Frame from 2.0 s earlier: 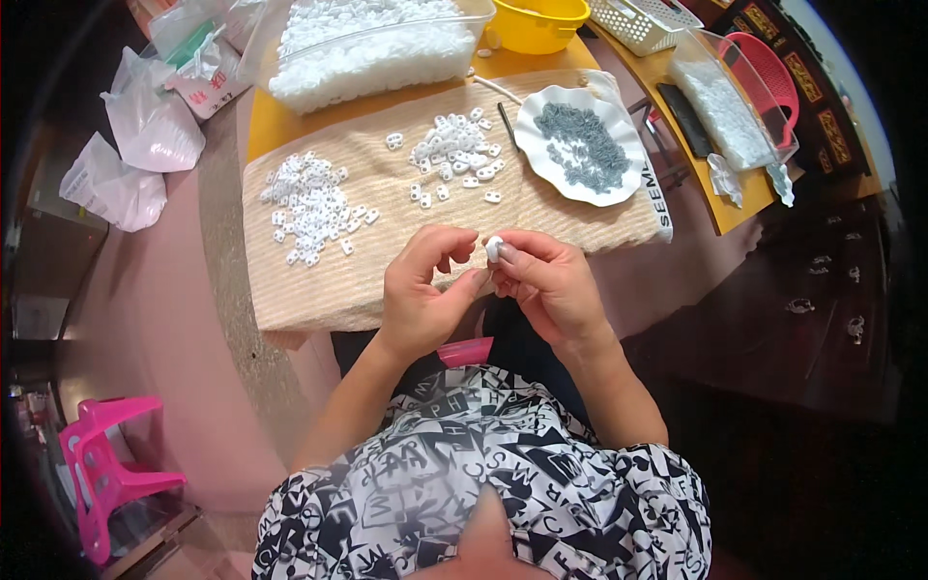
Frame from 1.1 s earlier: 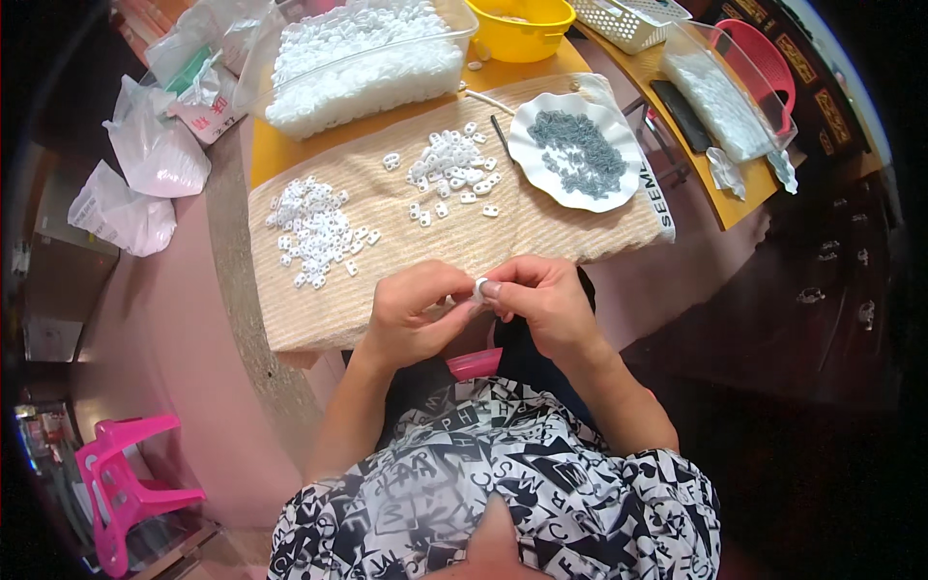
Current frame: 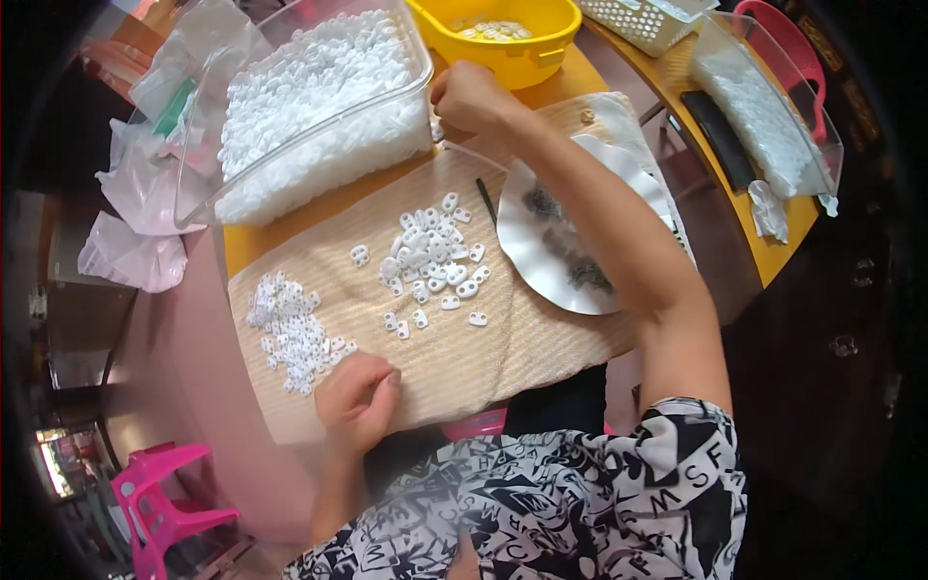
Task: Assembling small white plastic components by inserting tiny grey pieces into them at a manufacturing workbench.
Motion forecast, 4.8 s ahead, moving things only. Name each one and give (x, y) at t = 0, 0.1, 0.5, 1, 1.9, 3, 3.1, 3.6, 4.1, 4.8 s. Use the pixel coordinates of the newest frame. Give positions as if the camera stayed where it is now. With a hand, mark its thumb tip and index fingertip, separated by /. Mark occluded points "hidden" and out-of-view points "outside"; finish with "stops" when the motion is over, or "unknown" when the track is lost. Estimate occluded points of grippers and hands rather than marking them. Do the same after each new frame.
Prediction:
white plastic cord lock insert: hidden hidden hidden (399, 277) (369, 356) (441, 427) (442, 429) (446, 431) (444, 428) (442, 414)
tiny grey springs: hidden hidden hidden hidden hidden (447, 431) (446, 432) (450, 429) (454, 421) (460, 409)
left hand: (390, 375)/(389, 372) (390, 348)/(388, 336) (354, 268)/(356, 244) (388, 280)/(390, 269) (360, 363)/(359, 350) (428, 434)/(433, 406) (429, 436)/(435, 410) (437, 435)/(443, 420) (440, 429)/(442, 419) (435, 420)/(434, 403)
right hand: (433, 104)/(440, 102) (443, 122)/(438, 122) (468, 126)/(470, 120) (466, 267)/(465, 260) (589, 229)/(587, 225) (462, 429)/(451, 419) (460, 432)/(447, 419) (457, 431)/(455, 427) (452, 428)/(451, 425) (469, 410)/(461, 403)

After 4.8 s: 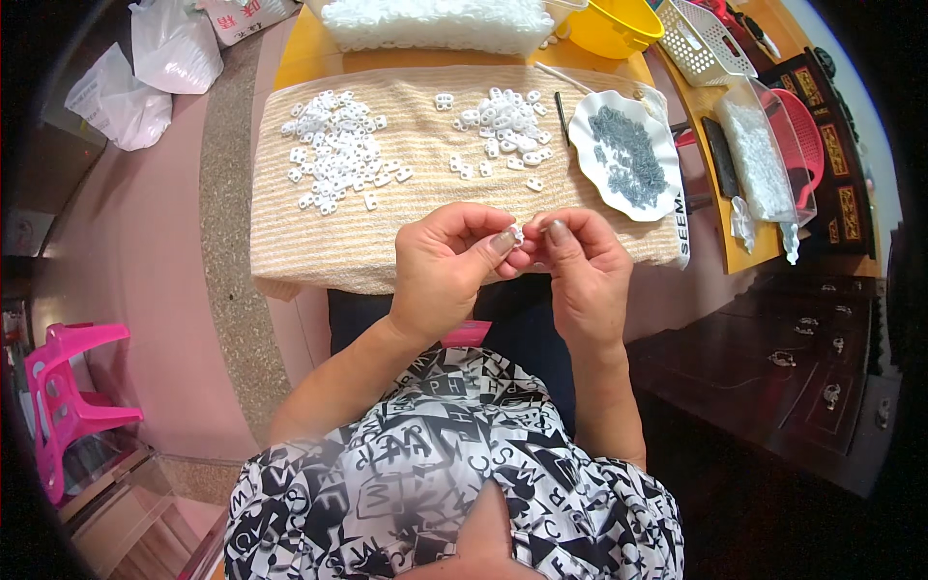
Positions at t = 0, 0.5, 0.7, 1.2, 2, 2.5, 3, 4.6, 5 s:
white plastic cord lock insert: (516, 233) (516, 237) (523, 249) (525, 257) (526, 263) (526, 252) (452, 187) (515, 245) (519, 247)
white plastic cord lock housing: hidden hidden hidden hidden hidden hidden hidden (568, 229) (551, 244)
tiny grey springs: (541, 228) (535, 243) (536, 245) (533, 257) hidden hidden hidden hidden hidden
left hand: (509, 238)/(511, 222) (507, 237)/(511, 222) (512, 249)/(518, 234) (513, 257)/(520, 243) (516, 260)/(521, 249) (518, 252)/(519, 239) (446, 185)/(449, 175) (508, 244)/(511, 229) (512, 247)/(517, 232)
right hand: (553, 227)/(542, 223) (551, 247)/(539, 231) (552, 247)/(541, 227) (544, 258)/(543, 231) (543, 267)/(543, 240) (539, 252)/(535, 248) (571, 205)/(572, 191) (584, 229)/(558, 216) (566, 238)/(551, 226)

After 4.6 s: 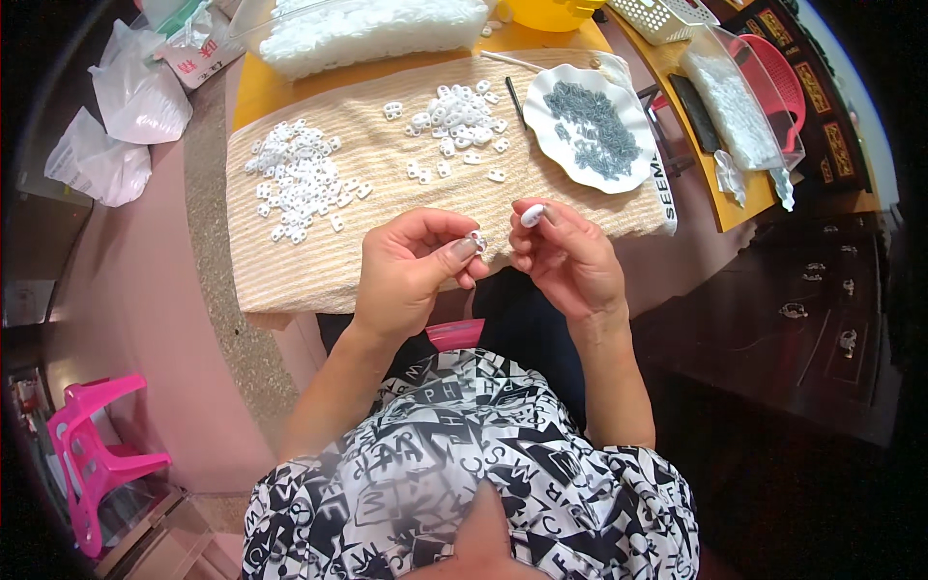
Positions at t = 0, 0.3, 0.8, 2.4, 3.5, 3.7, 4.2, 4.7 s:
white plastic cord lock insert: (477, 242) (482, 243) (482, 241) (494, 246) (498, 281) (497, 284) (500, 278) (492, 269)
white plastic cord lock housing: (532, 216) (517, 234) (494, 255) (514, 236) (507, 273) (506, 278) (508, 271) (500, 260)
left hand: (469, 242)/(471, 227) (474, 245)/(479, 228) (474, 241)/(479, 227) (482, 250)/(487, 235) (501, 292)/(505, 263) (501, 295)/(500, 272) (505, 287)/(503, 261) (491, 279)/(495, 248)
right hand: (549, 213)/(521, 204) (532, 226)/(515, 216) (507, 252)/(501, 249) (528, 243)/(520, 232) (520, 271)/(513, 258) (517, 280)/(510, 266) (517, 272)/(509, 262) (511, 272)/(503, 250)

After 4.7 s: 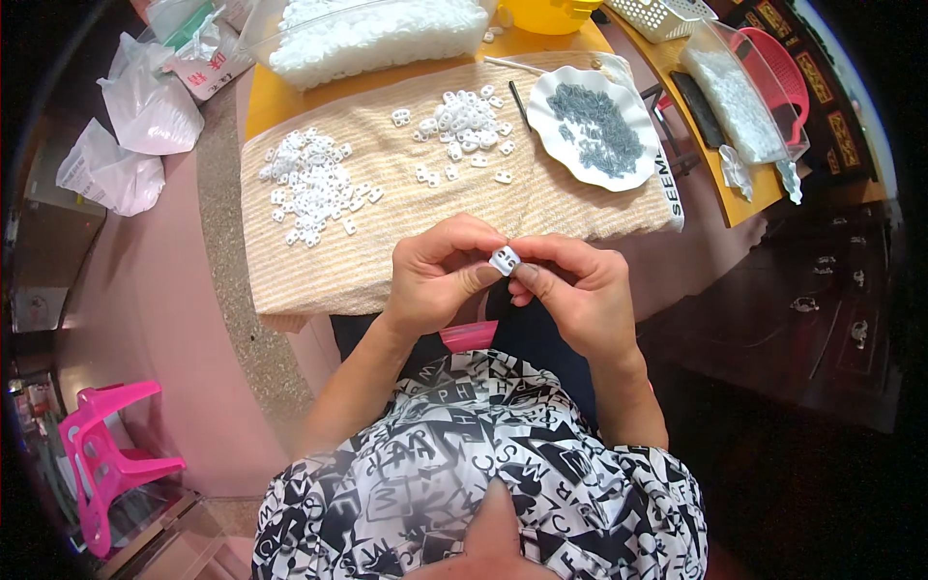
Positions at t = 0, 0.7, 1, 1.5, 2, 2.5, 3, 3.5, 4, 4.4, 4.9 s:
white plastic cord lock insert: (500, 265) (510, 245) (554, 20) hidden hidden hidden hidden hidden hidden hidden hidden
white plastic cord lock housing: (508, 257) (517, 237) (558, 16) hidden hidden hidden hidden hidden hidden hidden hidden
white plastic cord lock insert: hidden hidden hidden hidden hidden hidden hidden (456, 208) (480, 232) (504, 249) (507, 250)
tiny grey springs: hidden hidden hidden hidden hidden hidden hidden (508, 225) (514, 239) (518, 243) (519, 247)
left hand: (499, 276)/(502, 245) (502, 267)/(500, 216) (459, 227)/(453, 199) (424, 182)/(420, 168) (475, 144)/(473, 138) (456, 149)/(461, 148) (443, 151)/(451, 141) (436, 203)/(445, 196) (475, 237)/(482, 228) (497, 250)/(507, 245) (501, 257)/(506, 247)
right hand: (519, 268)/(511, 248) (526, 245)/(518, 228) (565, 24)/(560, 20) (571, 56)/(572, 58) (568, 126)/(566, 125) (590, 118)/(590, 119) (596, 142)/(589, 135) (517, 226)/(504, 220) (526, 243)/(519, 229) (531, 244)/(521, 236) (529, 249)/(528, 219)

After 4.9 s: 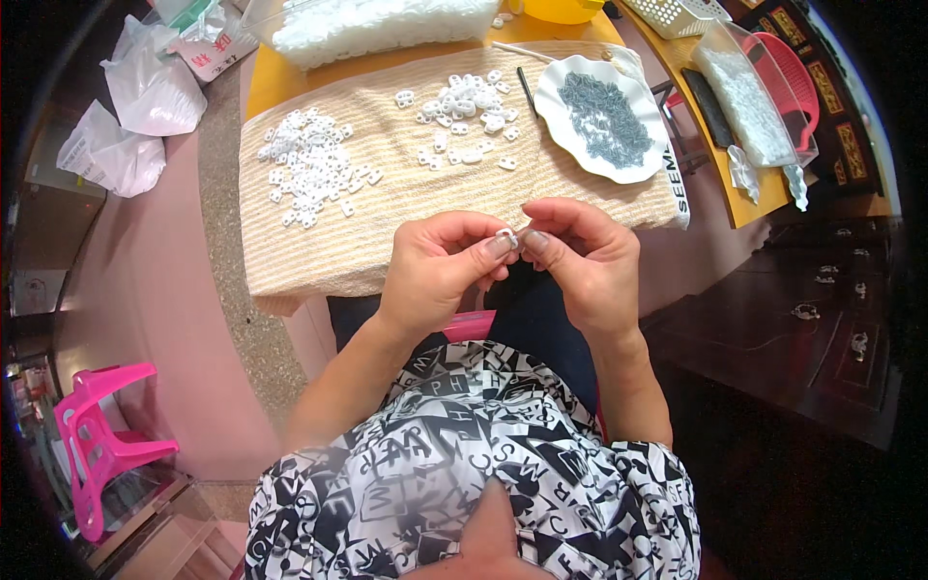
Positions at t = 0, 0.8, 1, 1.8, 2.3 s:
right hand: (531, 237)/(531, 206) (532, 246)/(532, 225) (530, 249)/(527, 233) (531, 237)/(523, 228) (520, 238)/(517, 231)

